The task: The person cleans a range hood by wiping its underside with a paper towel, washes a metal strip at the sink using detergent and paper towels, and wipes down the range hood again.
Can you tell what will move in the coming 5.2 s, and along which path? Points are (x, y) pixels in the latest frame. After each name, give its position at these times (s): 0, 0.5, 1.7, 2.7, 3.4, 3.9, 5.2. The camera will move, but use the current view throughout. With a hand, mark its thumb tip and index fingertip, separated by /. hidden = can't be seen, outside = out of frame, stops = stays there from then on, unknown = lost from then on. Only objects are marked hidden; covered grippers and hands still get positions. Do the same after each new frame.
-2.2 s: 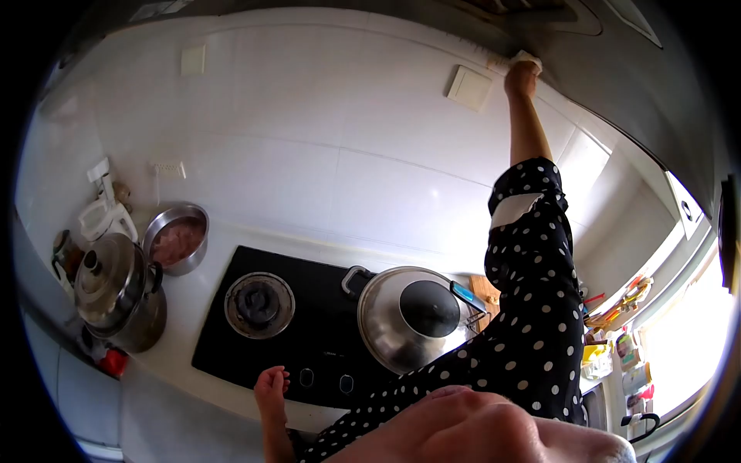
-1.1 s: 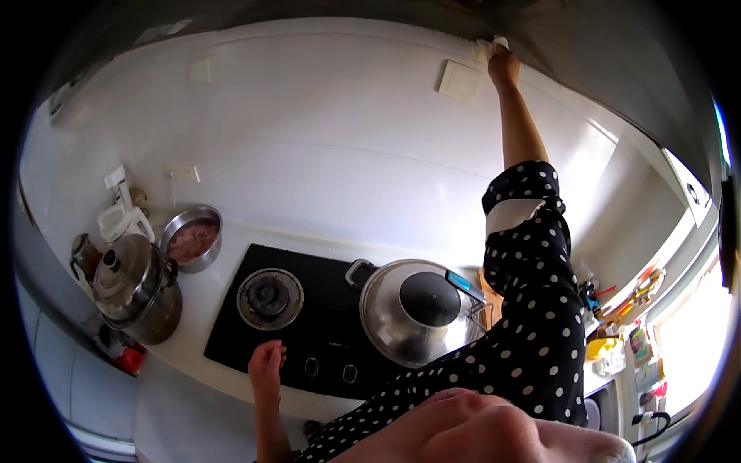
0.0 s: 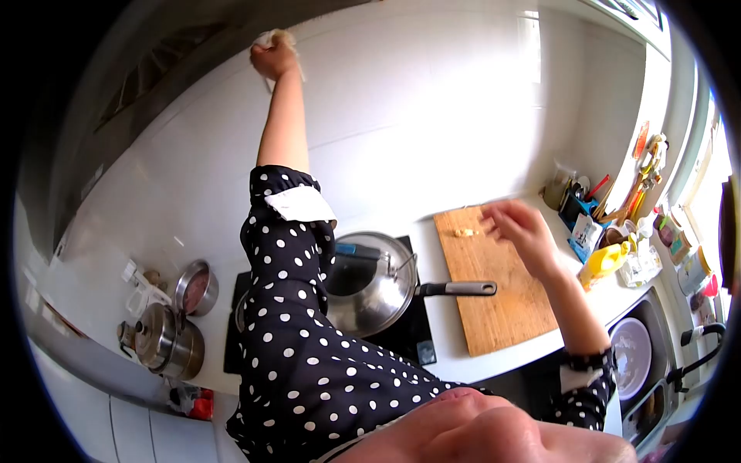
crumpled white paper towel: (278, 46) (335, 7) hidden (288, 6) outside outside (309, 1)
left hand: (277, 36)/(271, 43) (341, 5)/(330, 5) outside outside outside (236, 1)/outside outside
right hand: (493, 211)/(482, 210) (559, 262)/(554, 260) (572, 266)/(565, 264) (553, 263)/(547, 260) (572, 271)/(565, 268) (571, 276)/(564, 272) (580, 297)/(574, 293)

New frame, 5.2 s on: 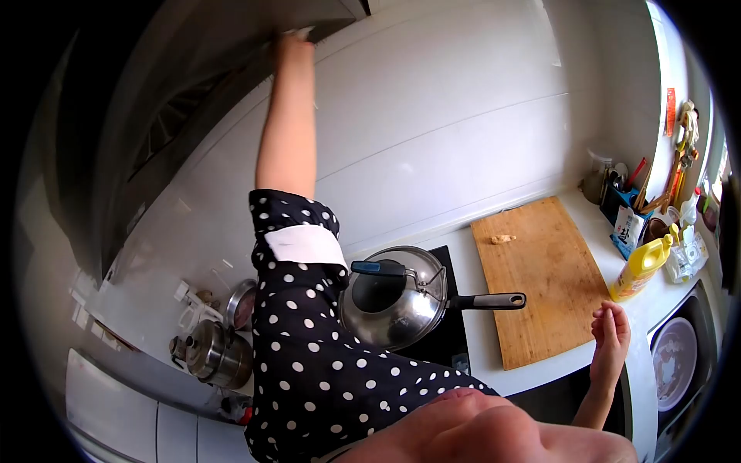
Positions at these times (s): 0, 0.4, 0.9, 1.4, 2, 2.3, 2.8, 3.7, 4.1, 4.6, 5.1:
crumpled white paper towel: (296, 34) (299, 35) (352, 15) (378, 15) (146, 131) (139, 147) (126, 188) (133, 183) (142, 177) (135, 181) (134, 186)
left hand: (264, 36)/(271, 28) (262, 39)/(274, 25) (302, 22)/(323, 1) (308, 19)/outside (179, 119)/(156, 113) (168, 143)/(149, 131) (144, 184)/(131, 173) (148, 183)/(139, 172) (157, 176)/(149, 164) (146, 186)/(146, 175) (143, 192)/(143, 179)
right hand: (608, 309)/(602, 305) (619, 324)/(615, 317) (621, 324)/(615, 317) (608, 310)/(603, 303) (602, 320)/(598, 310) (565, 356)/(564, 343) (532, 383)/(535, 370) (444, 353)/(443, 343) (453, 354)/(454, 345) (445, 346)/(444, 339) (434, 336)/(432, 329)

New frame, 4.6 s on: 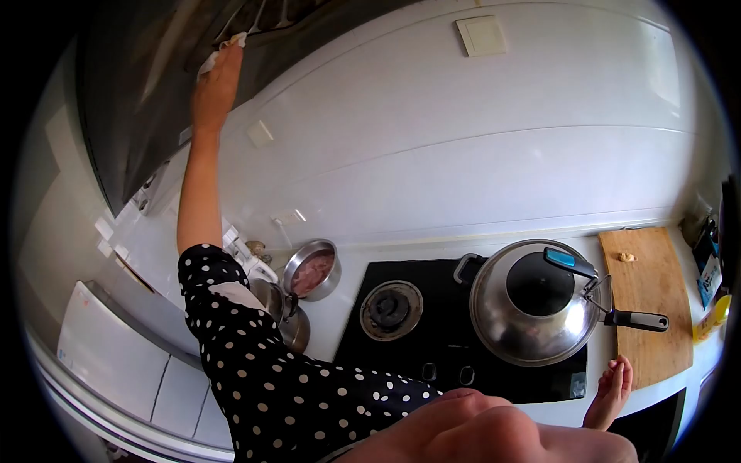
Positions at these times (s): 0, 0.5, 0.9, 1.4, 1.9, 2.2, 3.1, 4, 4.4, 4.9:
crumpled white paper towel: (220, 54) (216, 59) (253, 36) (251, 27) (260, 27) (270, 24) (305, 63) (309, 230) (297, 39) (283, 46)
left hand: (235, 66)/(241, 48) (229, 72)/(236, 51) (250, 57)/(263, 39) (251, 42)/(258, 32) (262, 46)/(267, 35) (272, 44)/(273, 38) (301, 61)/(301, 56) (304, 271)/(293, 249) (289, 343)/(286, 328) (303, 346)/(304, 338)
right hand: (624, 365)/(622, 356) (617, 353)/(614, 344) (615, 350)/(612, 341) (610, 346)/(607, 338) (609, 353)/(607, 343) (609, 351)/(607, 342) (618, 362)/(616, 353) (310, 233)/(316, 221) (295, 43)/(300, 38) (270, 35)/(275, 28)

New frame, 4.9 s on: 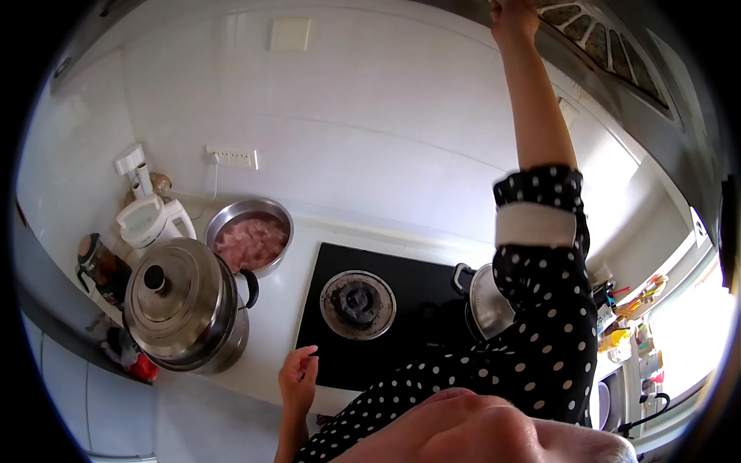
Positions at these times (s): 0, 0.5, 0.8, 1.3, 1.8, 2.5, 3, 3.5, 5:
crumpled white paper towel: (496, 5) (495, 1) (491, 2) outside (510, 0) (512, 2) (508, 11) (500, 4) (567, 40)
left hand: (315, 361)/(314, 350) (319, 351)/(319, 343) (322, 351)/(323, 343) (316, 353)/(316, 346) (316, 355)/(317, 347) (319, 356)/(319, 349) (315, 347)/(315, 340) (319, 344)/(320, 337) (337, 341)/(338, 333)
right hand: outside outside outside outside outside (523, 3)/(522, 9) (513, 22)/(518, 20) outside (565, 41)/(567, 37)

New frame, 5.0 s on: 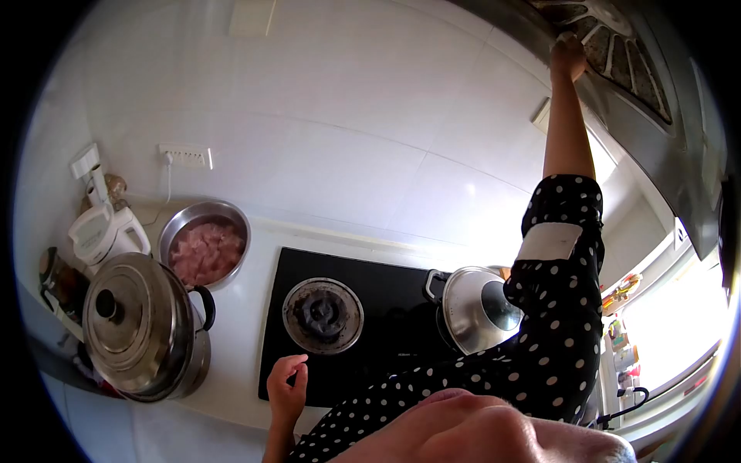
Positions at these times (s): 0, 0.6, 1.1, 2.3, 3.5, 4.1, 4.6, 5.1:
crumpled white paper towel: (564, 39) (562, 38) (533, 11) (533, 17) (545, 28) (519, 16) (544, 20) hidden
left hand: (304, 368)/(304, 360) (296, 372)/(296, 364) (306, 365)/(306, 356) (297, 363)/(296, 355) (300, 359)/(300, 351) (298, 363)/(298, 355) (307, 360)/(307, 351) (315, 353)/(317, 346)
right hand: (562, 40)/(564, 37) (548, 31)/(557, 33) (528, 12)/(532, 10) (533, 17)/(539, 17) (549, 39)/(554, 24) (535, 7)/(532, 5) (550, 19)/(547, 17) (519, 18)/(521, 19)

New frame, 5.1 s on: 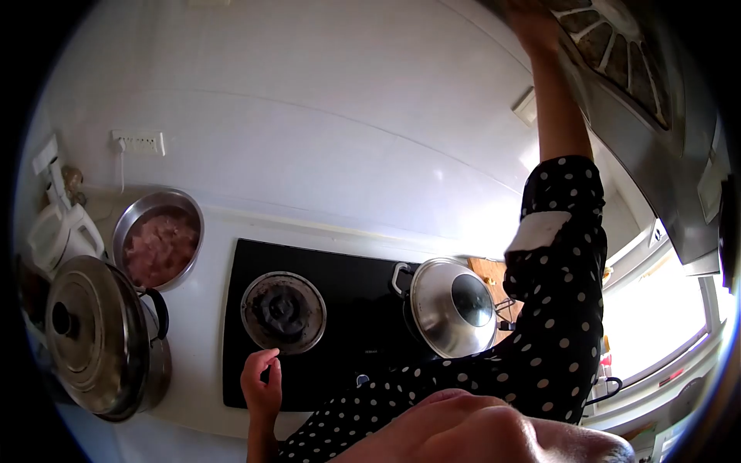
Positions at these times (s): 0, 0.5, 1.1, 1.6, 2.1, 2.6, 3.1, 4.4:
crumpled white paper towel: hidden hidden hidden hidden hidden hidden (529, 10) (546, 27)
left hand: (275, 362)/(276, 354) (271, 354)/(271, 345) (270, 353)/(270, 344) (261, 356)/(261, 347) (264, 357)/(264, 348) (269, 358)/(269, 349) unknown
right hand: outside/(517, 1) (541, 27)/(541, 20) (505, 3)/outside outside outside outside (539, 2)/(543, 5) (539, 15)/(555, 34)

